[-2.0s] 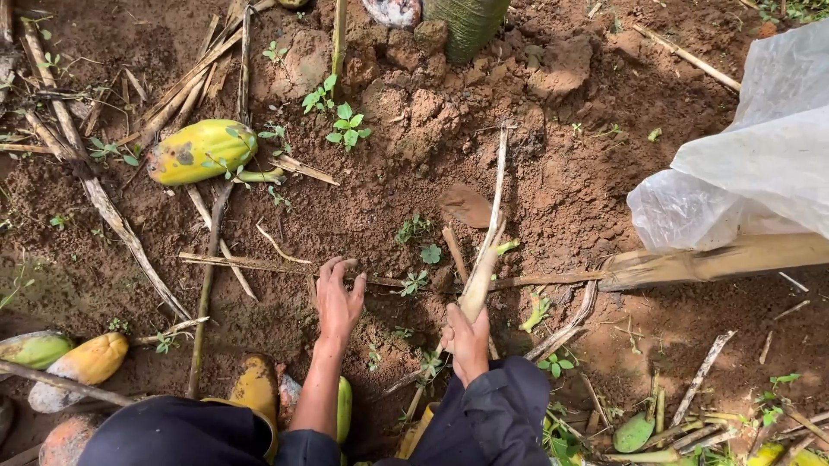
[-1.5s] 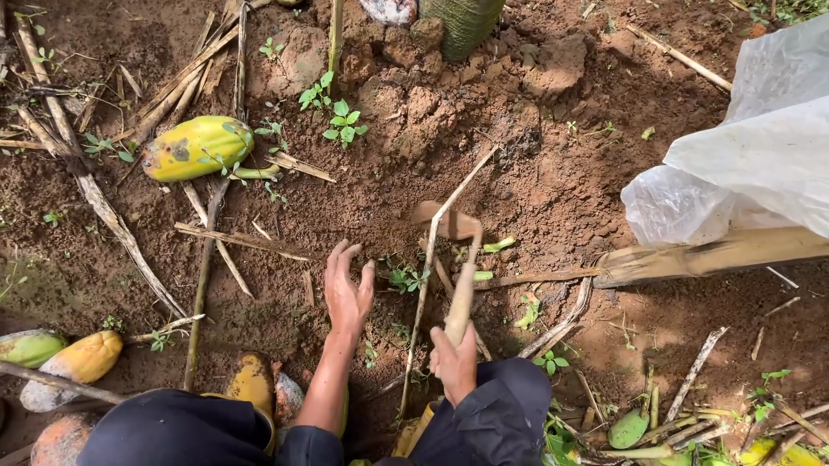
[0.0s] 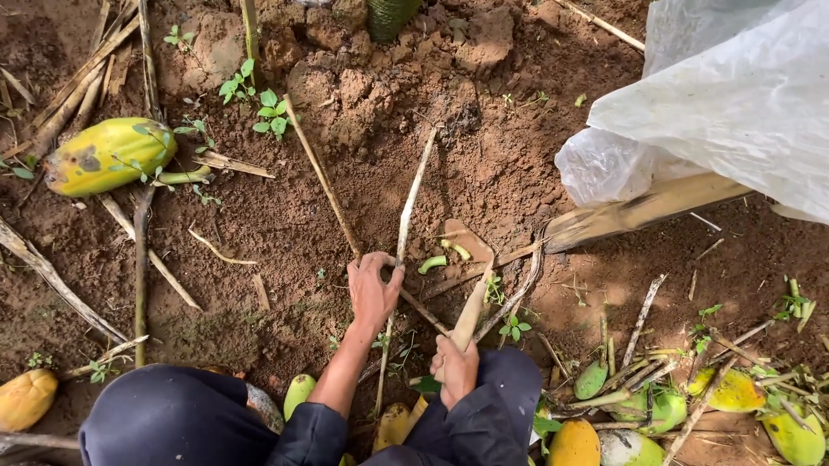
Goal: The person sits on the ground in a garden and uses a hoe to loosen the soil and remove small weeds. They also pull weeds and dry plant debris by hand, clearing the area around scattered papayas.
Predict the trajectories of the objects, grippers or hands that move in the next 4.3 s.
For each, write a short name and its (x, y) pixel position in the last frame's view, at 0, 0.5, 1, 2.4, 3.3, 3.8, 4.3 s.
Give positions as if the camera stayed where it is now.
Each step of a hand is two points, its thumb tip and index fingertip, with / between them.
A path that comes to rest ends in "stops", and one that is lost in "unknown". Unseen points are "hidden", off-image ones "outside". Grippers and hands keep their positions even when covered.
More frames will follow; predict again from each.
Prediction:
small hoe with wooden handle: (478, 293) (449, 310) (503, 287) (487, 334) (478, 333) (494, 352) (451, 337)
long straight tan stalk: (337, 210) (338, 207) (333, 212) (359, 195) (464, 251) (457, 246) (437, 225)
long bent whitish stalk: (402, 246) (387, 245) (385, 242) (389, 241) (461, 280) stops
curved gray dry husk: (521, 291) (521, 291) (521, 291) (521, 291) (521, 291) (521, 291) (503, 264)
left hand: (399, 267)/(397, 265) (386, 262)/(383, 257) (384, 264)/(380, 258) (382, 262)/(380, 256) (427, 308)/(411, 284) (411, 296)/(409, 283) (395, 288)/(391, 278)
right hand: (440, 338)/(447, 335) (420, 364)/(429, 355) (457, 320)/(464, 324) (436, 368)/(441, 368) (429, 366)/(438, 372) (447, 360)/(447, 356) (402, 379)/(412, 381)

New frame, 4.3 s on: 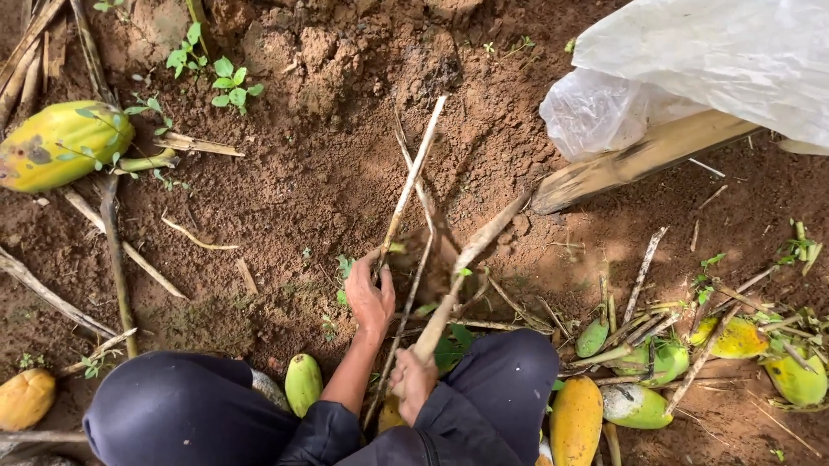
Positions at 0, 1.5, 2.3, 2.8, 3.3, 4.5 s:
small hoe with wooden handle: (444, 308) (363, 331) (388, 268) (427, 273) (422, 280) (465, 269)
long straight tan stalk: (407, 194) (247, 267) (297, 257) (174, 309) (196, 296) (254, 290)
long bent whitish stalk: (426, 252) (322, 264) (318, 244) (313, 281) (321, 267) (333, 304)
curved gray dry husk: (490, 230) (462, 224) (462, 224) (462, 224) (462, 224) hidden
left hand: (381, 263)/(377, 252) (307, 297)/(297, 296) (341, 295)/(329, 288) (283, 271)/(281, 271) (282, 258)/(283, 272) (306, 289)/(258, 288)
right hand: (397, 353)/(407, 354) (358, 395)/(361, 386) (365, 326)/(385, 304) (392, 323)/(409, 307) (388, 327)/(410, 312) (417, 310)/(425, 312)

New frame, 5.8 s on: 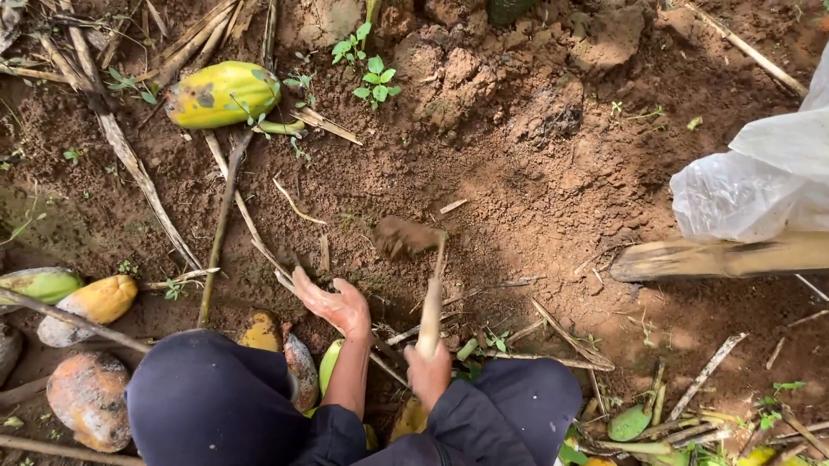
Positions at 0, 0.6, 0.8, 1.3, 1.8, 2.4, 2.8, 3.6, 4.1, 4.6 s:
small hoe with wooden handle: (434, 287) (418, 265) (432, 249) (405, 193) (394, 234) (455, 274) (440, 285) (432, 317) (446, 230) (436, 163)
long bent whitish stalk: (376, 357) (356, 339) stops
left hand: (331, 281)/(298, 269) (341, 233)/(342, 235) (334, 168)/(327, 154) (320, 199)/(316, 205) (349, 228)/(341, 238) (386, 294)/(384, 301) (404, 322)/(382, 338) (381, 324)/(382, 327) (377, 235)/(369, 224) (349, 148)/(346, 140)
right hand: (407, 348)/(417, 351) (396, 323)/(418, 314) (403, 306)/(416, 302) (380, 252)/(397, 241) (396, 297)/(409, 285) (438, 342)/(449, 333) (453, 347)/(466, 318) (465, 354)/(466, 321) (428, 294)/(437, 291) (384, 214)/(425, 215)

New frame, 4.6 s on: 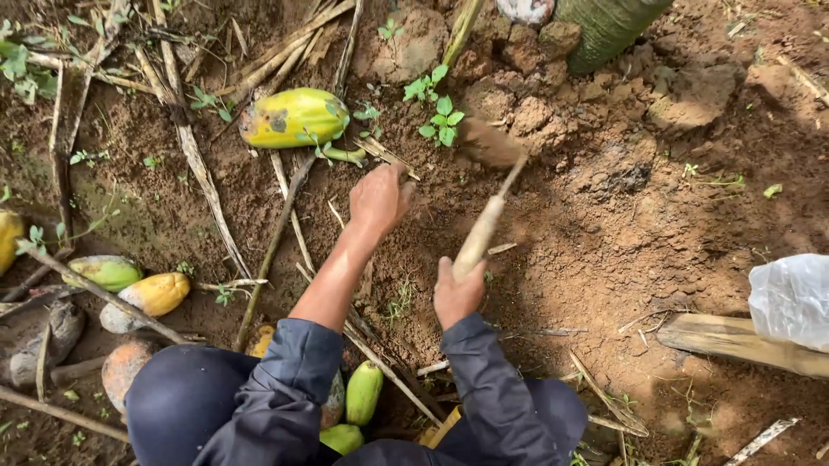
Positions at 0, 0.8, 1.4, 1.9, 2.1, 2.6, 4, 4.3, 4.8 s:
small hoe with wooden handle: (492, 210) (437, 193) (432, 177) (398, 176) (401, 188) (385, 206) (381, 223) (343, 239) (353, 226)
leafy green weed: (442, 120) (402, 115) (350, 122) (347, 106) (344, 116) (351, 132) (283, 233) stops
left hand: (408, 189)/(406, 179) (381, 141)/(400, 101) (352, 125)/(355, 125) (351, 138)/(353, 138) (348, 140)/(350, 142) (332, 147)/(351, 104) (296, 169)/(297, 156) (302, 168)/(293, 157) (309, 184)/(300, 165)
right hand: (434, 257)/(473, 258) (385, 230)/(395, 232) (375, 206)/(389, 208) (347, 216)/(360, 217) (345, 226)/(367, 226) (337, 250)/(349, 251) (331, 273)/(350, 274) (307, 297)/(318, 298) (313, 285)/(328, 285)

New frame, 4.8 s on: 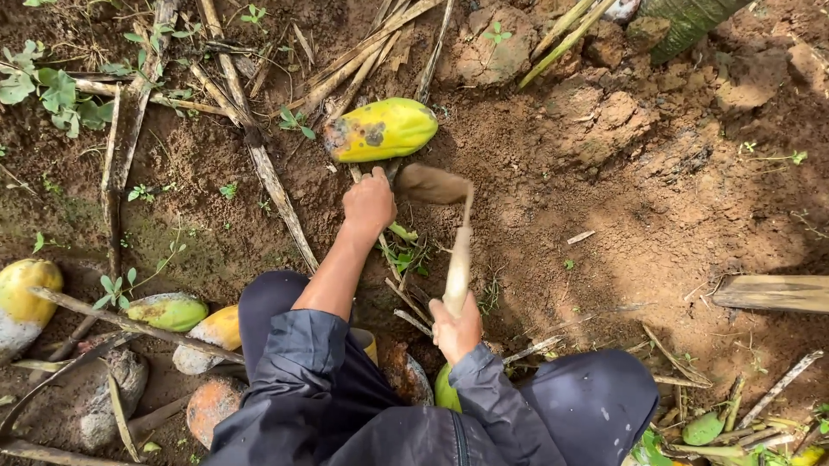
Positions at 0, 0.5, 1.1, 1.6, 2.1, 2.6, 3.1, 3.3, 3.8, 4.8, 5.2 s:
small hoe with wooden handle: (462, 238) (461, 293) (488, 283) (446, 289) (476, 251) (483, 255) (483, 254) (480, 254) (521, 268) (497, 270) (504, 266)
long dark olive-brown stick: (391, 172) (391, 172) (391, 172) (383, 181) (402, 215) (426, 242) (422, 236) (416, 217) (368, 186) (382, 204) (387, 205)
left hand: (389, 197)/(375, 178) (371, 198)/(372, 173) (368, 201)/(367, 174) (363, 200)/(367, 185) (389, 236)/(392, 237) (413, 272)/(404, 263) (417, 253)/(415, 241) (417, 224)/(417, 214) (324, 159)/(328, 157) (325, 201)/(323, 205) (351, 202)/(328, 213)
right hand: (434, 301)/(443, 299) (436, 360)/(448, 361) (446, 337)/(456, 335) (427, 360)/(443, 364) (438, 310)/(456, 300) (442, 304)/(461, 296) (451, 301)/(468, 296) (442, 305)/(450, 304) (465, 305)/(476, 303) (444, 305)/(462, 301) (451, 302)/(480, 290)

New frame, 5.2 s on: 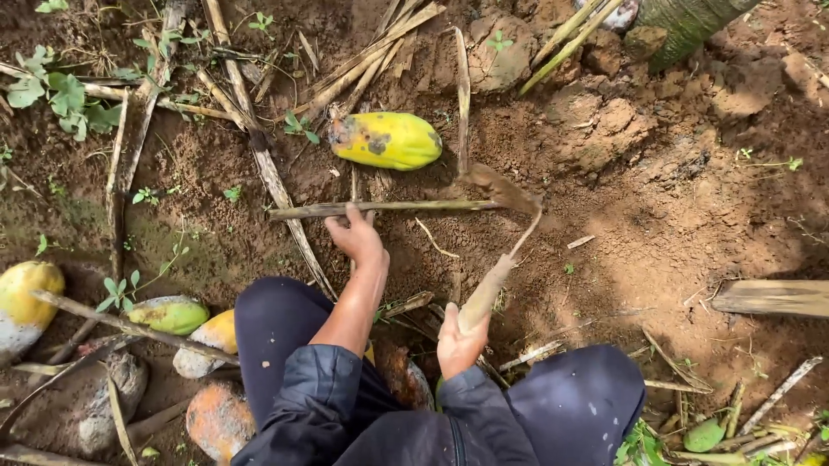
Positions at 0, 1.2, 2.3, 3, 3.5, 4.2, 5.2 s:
small hoe with wooden handle: (503, 267) (509, 280) (480, 279) (524, 296) (534, 295) (477, 192) (443, 263)
long dark olive-brown stick: (386, 207) (424, 208) (448, 212) (484, 206) (468, 227) hidden hidden
thin gray dry stalk strip: (464, 104) (464, 104) (464, 104) (505, 100) (507, 159) (455, 224) hidden
left hand: (350, 204)/(327, 215) (366, 210)/(361, 215) (402, 202)/(401, 207) (458, 186)/(467, 166) (443, 235)/(466, 212) (418, 206)/(416, 212) (328, 134)/(350, 154)
right hand: (450, 303)/(479, 291) (436, 304)/(444, 310) (430, 319)/(435, 323) (463, 318)/(469, 322) (470, 312)/(477, 319) (424, 244)/(440, 230) (440, 337)/(444, 259)

